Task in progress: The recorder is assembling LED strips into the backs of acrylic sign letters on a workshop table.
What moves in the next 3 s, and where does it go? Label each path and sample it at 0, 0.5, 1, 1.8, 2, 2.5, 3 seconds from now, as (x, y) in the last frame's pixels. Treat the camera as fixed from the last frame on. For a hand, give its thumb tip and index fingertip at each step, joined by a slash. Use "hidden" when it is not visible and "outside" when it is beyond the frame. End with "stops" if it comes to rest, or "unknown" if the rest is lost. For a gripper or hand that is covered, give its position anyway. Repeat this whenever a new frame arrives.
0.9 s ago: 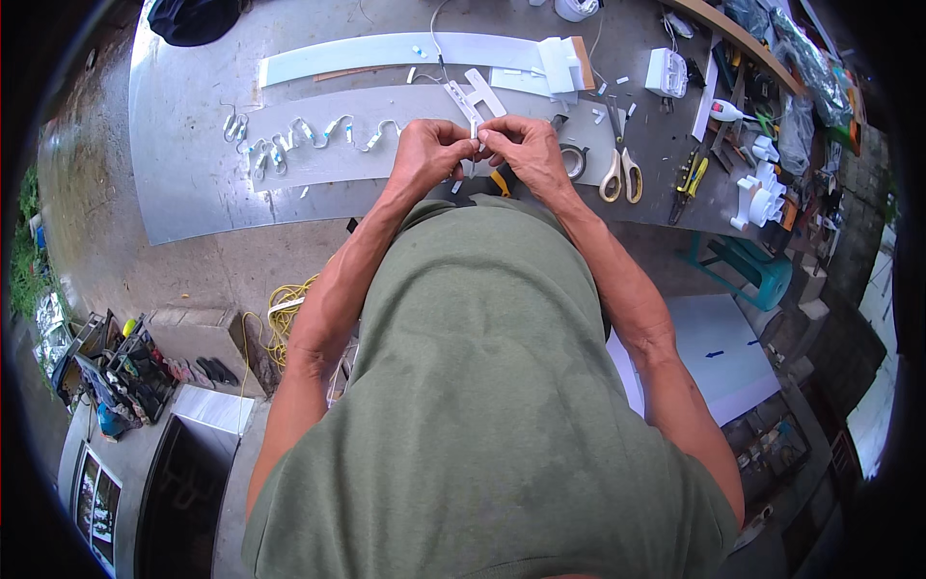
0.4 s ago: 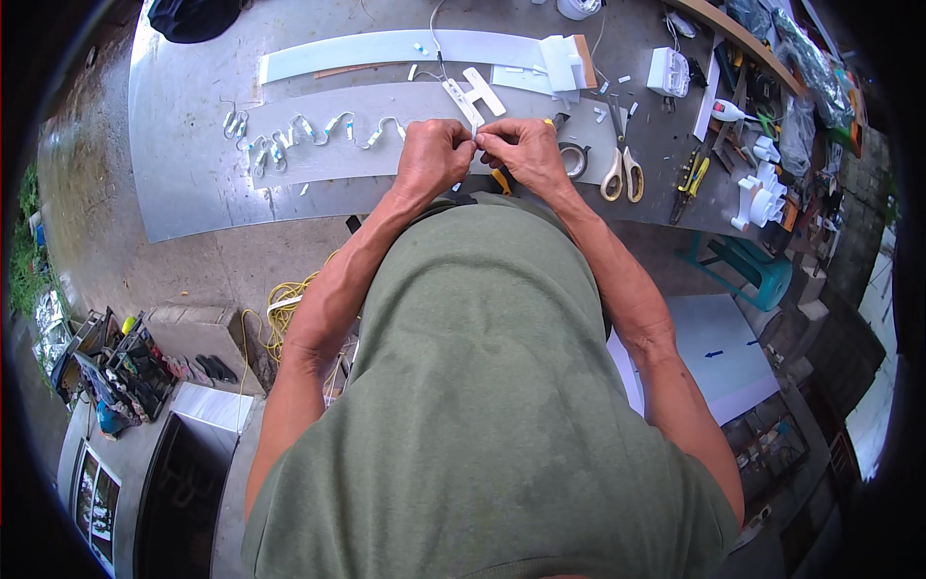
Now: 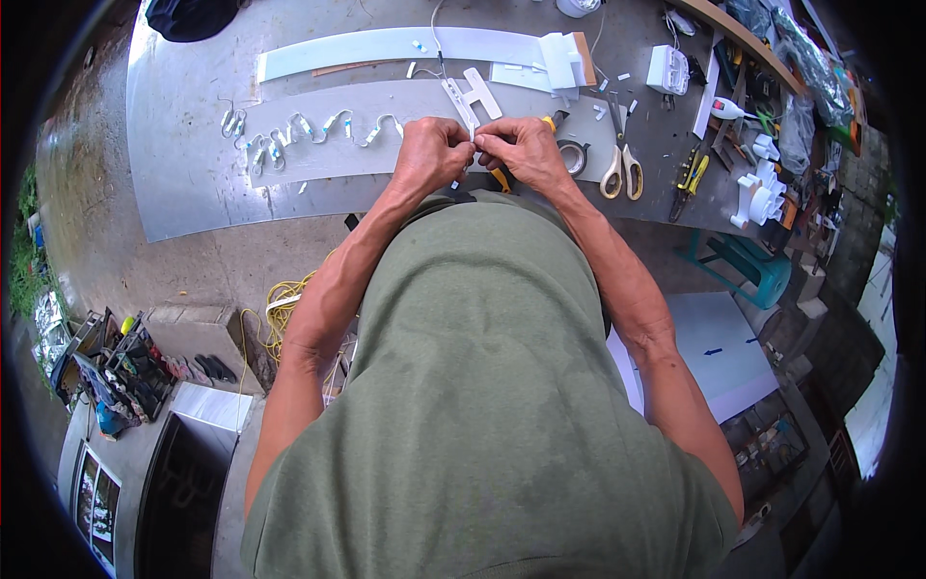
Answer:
right hand: (479, 138)/(474, 137) (482, 138)/(475, 136) (481, 140)/(478, 135) (480, 138)/(476, 136) (482, 140)/(480, 136) (556, 132)/(559, 132) (547, 152)/(545, 146)

